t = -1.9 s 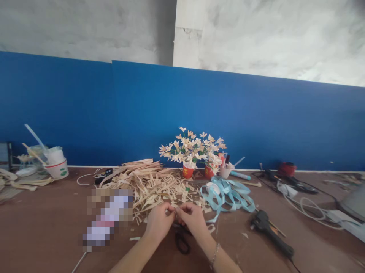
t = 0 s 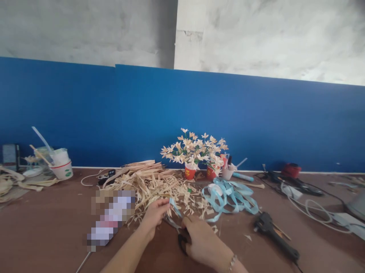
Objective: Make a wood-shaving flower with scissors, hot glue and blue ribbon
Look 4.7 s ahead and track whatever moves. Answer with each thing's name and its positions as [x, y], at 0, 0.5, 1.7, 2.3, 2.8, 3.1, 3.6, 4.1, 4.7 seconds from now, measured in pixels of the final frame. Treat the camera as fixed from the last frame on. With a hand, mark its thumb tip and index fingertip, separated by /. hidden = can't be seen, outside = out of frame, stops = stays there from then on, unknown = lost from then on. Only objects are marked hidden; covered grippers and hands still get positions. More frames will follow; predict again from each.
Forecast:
black-handled scissors: [181, 234] [187, 228] [182, 221] stops
small wood-shaving flower: hidden hidden [173, 209] [174, 211] [175, 211] [175, 211] [176, 211] [176, 213] [177, 216]
left hand: [172, 204]/[172, 202] [168, 199]/[167, 201] [170, 202]/[167, 204] [171, 201]/[171, 201] [171, 203]/[168, 204] [171, 202]/[168, 205] [171, 205]/[167, 205] [170, 207]/[167, 207] [170, 209]/[167, 209]
right hand: [189, 241]/[184, 230] [193, 238]/[185, 224] [175, 222]/[175, 214] [175, 222]/[175, 216] [175, 222]/[174, 216] [175, 223]/[173, 217] [176, 223]/[177, 220] [177, 224]/[177, 220] [178, 225]/[176, 218]

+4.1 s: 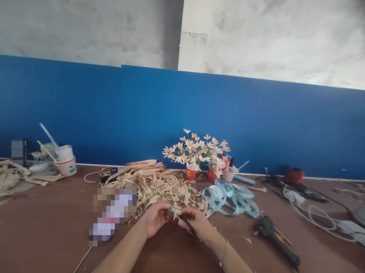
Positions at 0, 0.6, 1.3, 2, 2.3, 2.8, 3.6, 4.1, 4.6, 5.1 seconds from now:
small wood-shaving flower: [177, 213] [178, 216] [179, 218] [180, 219] [180, 221] [178, 216] [177, 218] [178, 221] [175, 217] [177, 220]
left hand: [171, 207]/[168, 206] [171, 209]/[168, 209] [172, 211]/[169, 211] [173, 212]/[169, 212] [173, 213]/[171, 213] [171, 210]/[167, 209] stops
right hand: [177, 224]/[178, 220] [178, 226]/[177, 218] [179, 228]/[178, 218] [180, 228]/[179, 218] [181, 230]/[180, 219] [182, 231]/[180, 220] [180, 228]/[179, 221] [181, 230]/[180, 221] stops

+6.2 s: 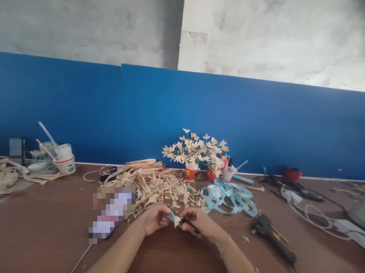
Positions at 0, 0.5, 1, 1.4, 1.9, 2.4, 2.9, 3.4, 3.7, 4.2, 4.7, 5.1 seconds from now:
small wood-shaving flower: [177, 221] [179, 218] [174, 214] [173, 216] [176, 218] [176, 219] [175, 215] [175, 216] [175, 219] [175, 219] [167, 216] [168, 217]
left hand: [169, 213]/[165, 210] [171, 210]/[166, 209] [168, 207]/[165, 206] [167, 208]/[165, 205] [168, 211]/[166, 208] [169, 211]/[166, 209] [172, 204]/[169, 207] [172, 207]/[168, 206] [171, 209]/[167, 206] [170, 209]/[166, 207] [165, 206]/[164, 204] [165, 207]/[164, 205]

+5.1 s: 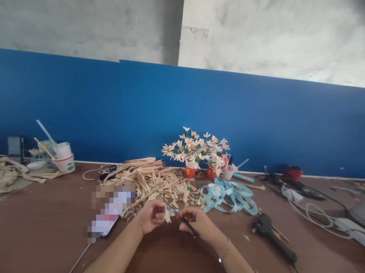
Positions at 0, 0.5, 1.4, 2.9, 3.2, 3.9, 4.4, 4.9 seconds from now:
black-handled scissors: [185, 221] [183, 221] [189, 211] [186, 226] stops
light blue ribbon: [229, 196] [229, 196] [228, 196] [228, 197] [221, 198] [221, 198] [222, 197] [232, 198]
small wood-shaving flower: [168, 216] [172, 220] [165, 212] [182, 215] hidden hidden hidden hidden
left hand: [165, 206]/[164, 204] [167, 210]/[165, 206] [165, 195]/[166, 193] [176, 207]/[176, 212] [175, 204]/[180, 208] [173, 204]/[178, 208] [173, 203]/[177, 206] [168, 197]/[171, 199]
right hand: [178, 231]/[178, 220] [178, 229]/[178, 220] [190, 220]/[190, 209] [186, 212]/[181, 211] unknown

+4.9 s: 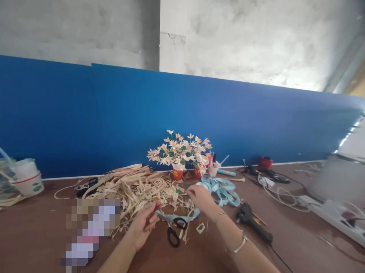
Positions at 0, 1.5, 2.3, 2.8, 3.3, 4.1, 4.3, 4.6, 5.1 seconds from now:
left hand: [157, 204]/[160, 205] [163, 206]/[164, 213] [164, 207]/[164, 212] [165, 207]/[165, 215] [155, 201]/[157, 201] [166, 209]/[167, 208] [165, 208]/[164, 201] [167, 209]/[166, 208] [157, 199]/[157, 203]
right hand: [191, 192]/[188, 194] [210, 221]/[204, 220] [175, 205]/[173, 201] [170, 206]/[171, 210] [189, 192]/[188, 200] [171, 208]/[169, 212] [171, 206]/[170, 210] [170, 207]/[170, 210] [166, 213]/[164, 221]

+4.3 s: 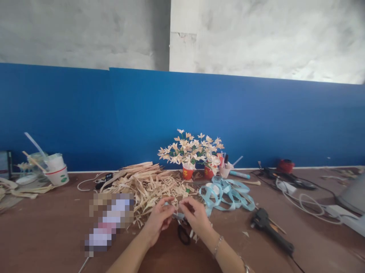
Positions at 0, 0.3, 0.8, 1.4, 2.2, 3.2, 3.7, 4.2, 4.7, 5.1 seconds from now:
left hand: [175, 206]/[174, 199] [177, 207]/[176, 206] [167, 197]/[167, 201] [168, 197]/[168, 202] [169, 198]/[168, 204] [174, 202]/[174, 207] [176, 205]/[174, 210] [158, 192]/[158, 192] [169, 199]/[171, 199] [178, 208]/[178, 210]
right hand: [181, 205]/[180, 208] [180, 205]/[180, 208] [176, 210]/[174, 219] [175, 214]/[172, 221] [174, 212]/[172, 221] [173, 210]/[173, 215] [174, 210]/[173, 208] [195, 193]/[194, 193] [193, 191]/[185, 194] [196, 191]/[175, 201]

